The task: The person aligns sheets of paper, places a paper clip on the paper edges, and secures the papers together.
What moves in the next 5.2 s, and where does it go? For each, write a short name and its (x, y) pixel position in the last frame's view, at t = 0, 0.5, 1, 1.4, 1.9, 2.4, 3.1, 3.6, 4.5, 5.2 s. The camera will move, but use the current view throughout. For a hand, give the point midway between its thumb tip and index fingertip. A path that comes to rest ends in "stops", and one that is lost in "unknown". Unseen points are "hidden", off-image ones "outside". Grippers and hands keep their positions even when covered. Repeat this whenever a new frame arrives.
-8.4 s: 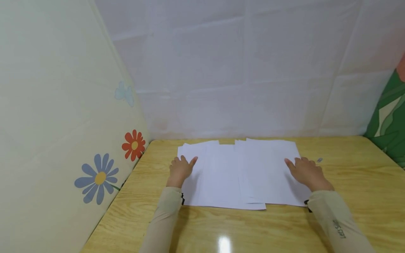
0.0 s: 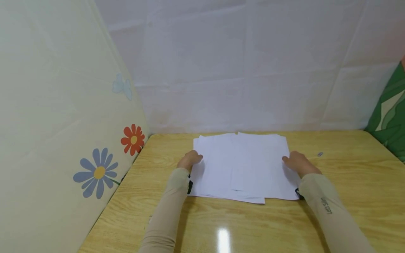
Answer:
left hand: (200, 156) (201, 157) (202, 156) (203, 157) (205, 158) (207, 157) (208, 158) (211, 158) stops

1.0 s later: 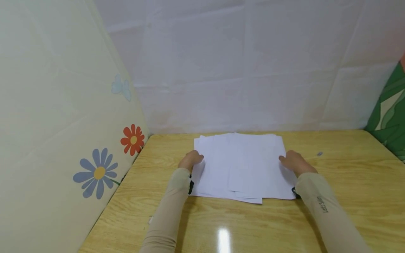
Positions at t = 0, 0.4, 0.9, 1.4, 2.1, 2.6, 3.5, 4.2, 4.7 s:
left hand: (202, 156) (203, 157) (205, 158) (207, 157) (208, 157) (211, 158) (212, 158) stops

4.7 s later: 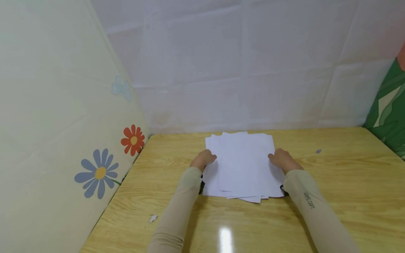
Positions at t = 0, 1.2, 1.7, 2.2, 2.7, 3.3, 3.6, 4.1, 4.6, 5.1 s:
left hand: (214, 156) (218, 156) (220, 157) (221, 156) (221, 154) (218, 152) (218, 155) (222, 155) (219, 155) (226, 159)

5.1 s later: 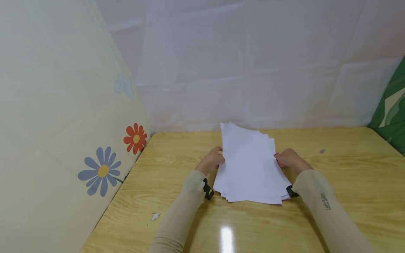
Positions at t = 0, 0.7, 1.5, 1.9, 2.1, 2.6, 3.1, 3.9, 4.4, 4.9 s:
stack of white paper sheets: (250, 163) (252, 155) (247, 137) (246, 121) (246, 118) (244, 123) (245, 126) (248, 132) (249, 135) (248, 135)
left hand: (227, 158) (227, 154) (222, 138) (221, 133) (221, 133) (218, 136) (220, 138) (225, 140) (220, 117) (219, 109)
right hand: (280, 160) (283, 160) (278, 135) (279, 129) (281, 129) (277, 131) (277, 132) (276, 136) (286, 106) (283, 105)

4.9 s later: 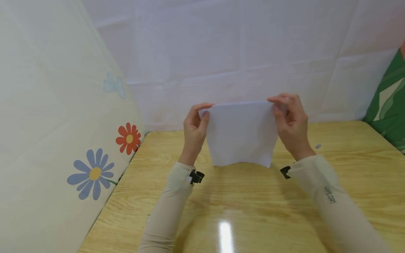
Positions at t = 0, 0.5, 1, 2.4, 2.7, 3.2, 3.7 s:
left hand: (211, 108) (211, 113) (210, 115) (213, 112) (220, 124) (223, 125) (218, 121)
right hand: (276, 103) (277, 107) (278, 108) (274, 112) (274, 113) (272, 114) (269, 112)

